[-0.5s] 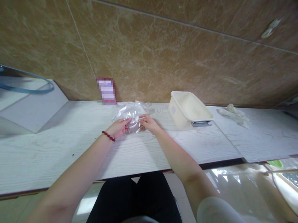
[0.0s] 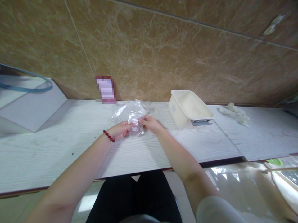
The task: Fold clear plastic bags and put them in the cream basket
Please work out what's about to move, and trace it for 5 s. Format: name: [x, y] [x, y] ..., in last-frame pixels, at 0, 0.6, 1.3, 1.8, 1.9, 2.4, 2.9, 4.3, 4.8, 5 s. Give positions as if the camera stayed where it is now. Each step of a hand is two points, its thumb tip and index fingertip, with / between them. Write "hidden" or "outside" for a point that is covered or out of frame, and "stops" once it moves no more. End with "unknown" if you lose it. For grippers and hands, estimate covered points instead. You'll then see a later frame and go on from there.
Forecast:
left hand: [137, 124]/[138, 125] [132, 117]/[130, 119] [138, 122]/[137, 121] [136, 122]/[134, 120] [135, 121]/[134, 120] [135, 121]/[134, 120] [132, 123]/[133, 120] [134, 117]/[132, 120] [130, 115]/[129, 120] [127, 114]/[129, 121]
right hand: [138, 120]/[139, 120] [137, 119]/[137, 120] [141, 115]/[144, 121] [135, 123]/[138, 123] [135, 124]/[137, 124] [137, 121]/[138, 120] [140, 123]/[138, 121] [140, 116]/[139, 121] stops

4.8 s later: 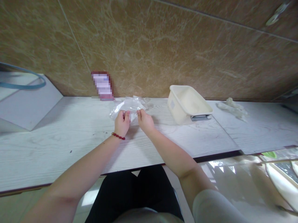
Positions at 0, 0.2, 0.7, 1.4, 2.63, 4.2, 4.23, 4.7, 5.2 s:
small folded clear plastic bag: [134, 117] [134, 118] [133, 119] [136, 117] [143, 112] hidden hidden hidden hidden
left hand: [128, 111]/[128, 117] [125, 111]/[127, 118] [124, 109]/[133, 112] [130, 113]/[136, 111] stops
right hand: [137, 112]/[137, 114] [138, 112]/[138, 115] [139, 111]/[139, 117] [141, 109]/[141, 114] [146, 108]/[148, 109] unknown

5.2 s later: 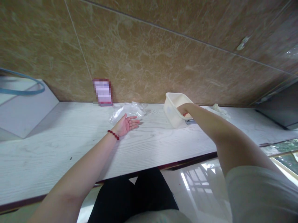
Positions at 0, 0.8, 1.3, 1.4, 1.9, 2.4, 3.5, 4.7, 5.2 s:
left hand: [127, 114]/[137, 117] [128, 114]/[137, 117] [128, 115]/[137, 118] [129, 115]/[137, 118] [122, 116]/[121, 114] [132, 133]/[134, 126] [130, 122]/[131, 121] [125, 115]/[126, 116] [128, 118]/[128, 118]

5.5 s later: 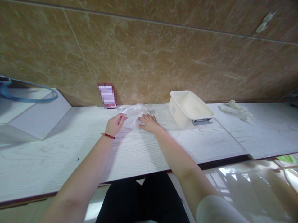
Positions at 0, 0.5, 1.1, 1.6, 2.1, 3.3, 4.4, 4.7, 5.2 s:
large clear plastic bag: [133, 115] [131, 116] [131, 116] [131, 119] [129, 120] [130, 126] [131, 130] [133, 133] [134, 129]
left hand: [125, 117]/[126, 115] [121, 115]/[122, 113] [122, 116]/[123, 114] [123, 119]/[125, 116] [114, 113]/[121, 112] [120, 119]/[123, 119] [133, 123]/[134, 123] [136, 128]/[138, 128] [131, 130]/[133, 120]

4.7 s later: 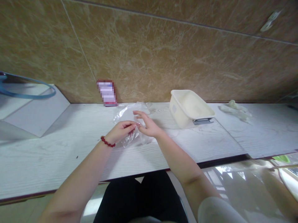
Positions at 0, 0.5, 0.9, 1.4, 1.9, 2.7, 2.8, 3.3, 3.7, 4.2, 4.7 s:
large clear plastic bag: [134, 132] [135, 128] [137, 126] [139, 126] [144, 125] [145, 129] [146, 132] [139, 137] [136, 145] [137, 153] [134, 153]
left hand: [137, 126]/[139, 126] [131, 128]/[134, 119] [133, 128]/[133, 124] [126, 116]/[124, 115] [127, 117]/[126, 113] [133, 129]/[130, 122] [132, 132]/[128, 122] [122, 140]/[125, 138] [117, 145]/[119, 142] [113, 168]/[118, 153] [109, 171]/[116, 159]
right hand: [137, 126]/[132, 114] [139, 121]/[139, 113] [143, 114]/[148, 107] [143, 117]/[145, 106] [158, 104]/[158, 104] [133, 142]/[130, 137] [134, 143]/[130, 138] [150, 148]/[146, 144] [161, 151]/[158, 149] [161, 174]/[157, 158] [156, 172]/[153, 169]

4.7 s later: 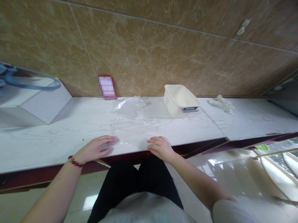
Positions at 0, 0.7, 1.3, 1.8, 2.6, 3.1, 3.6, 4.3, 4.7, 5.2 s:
large clear plastic bag: [132, 136] [132, 132] [132, 127] [131, 124] [132, 123] [133, 122] [133, 123] [134, 120] [134, 119] [132, 120]
left hand: [112, 149]/[117, 141] [115, 139]/[117, 137] [117, 134]/[117, 133] [117, 126]/[116, 126] [117, 121]/[116, 122] [118, 121]/[117, 121] [117, 126]/[122, 126] [117, 124]/[118, 123] [118, 125]/[118, 124] [116, 124]/[113, 119]
right hand: [150, 150]/[148, 148] [152, 139]/[150, 139] [149, 125]/[147, 125] [146, 116]/[146, 116] [148, 120]/[148, 119] [147, 118]/[148, 118] [143, 117]/[145, 118] [142, 110]/[141, 111] [139, 110]/[138, 110] [145, 112]/[144, 112]

